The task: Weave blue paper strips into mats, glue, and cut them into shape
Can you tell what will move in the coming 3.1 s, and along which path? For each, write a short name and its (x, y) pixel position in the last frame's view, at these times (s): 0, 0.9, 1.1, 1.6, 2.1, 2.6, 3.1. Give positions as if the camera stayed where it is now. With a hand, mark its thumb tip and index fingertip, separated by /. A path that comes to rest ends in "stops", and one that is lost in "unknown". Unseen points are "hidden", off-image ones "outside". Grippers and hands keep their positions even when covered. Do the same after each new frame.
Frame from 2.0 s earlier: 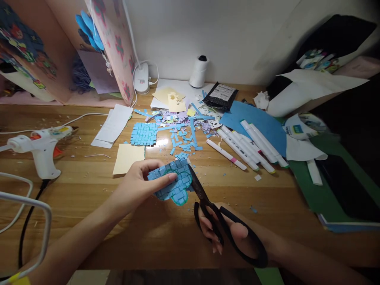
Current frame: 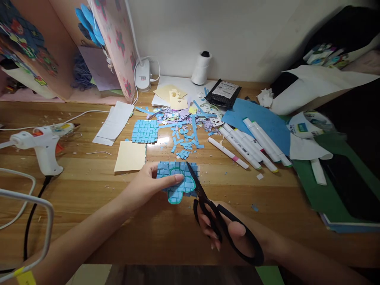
black scissors: (210, 208) (228, 177) (210, 196) (226, 175) (217, 170) (216, 161) (235, 144)
blue woven paper mat with green outline: (177, 180) (167, 161) (156, 152) (155, 150) (156, 149) (151, 167) (160, 185)
curved blue woven paper offcut: hidden (188, 184) (188, 184) (188, 184) (188, 167) (192, 160) (192, 160)
left hand: (185, 178)/(182, 180) (172, 160)/(171, 163) (157, 146)/(160, 154) (148, 145)/(157, 150) (150, 144)/(156, 152) (156, 161)/(153, 166) (94, 168)/(96, 158)
right hand: (241, 226)/(208, 226) (225, 186)/(217, 194) (202, 213)/(204, 215) (215, 177)/(216, 184) (216, 175)/(212, 165) (213, 168)/(210, 159) (234, 147)/(241, 142)

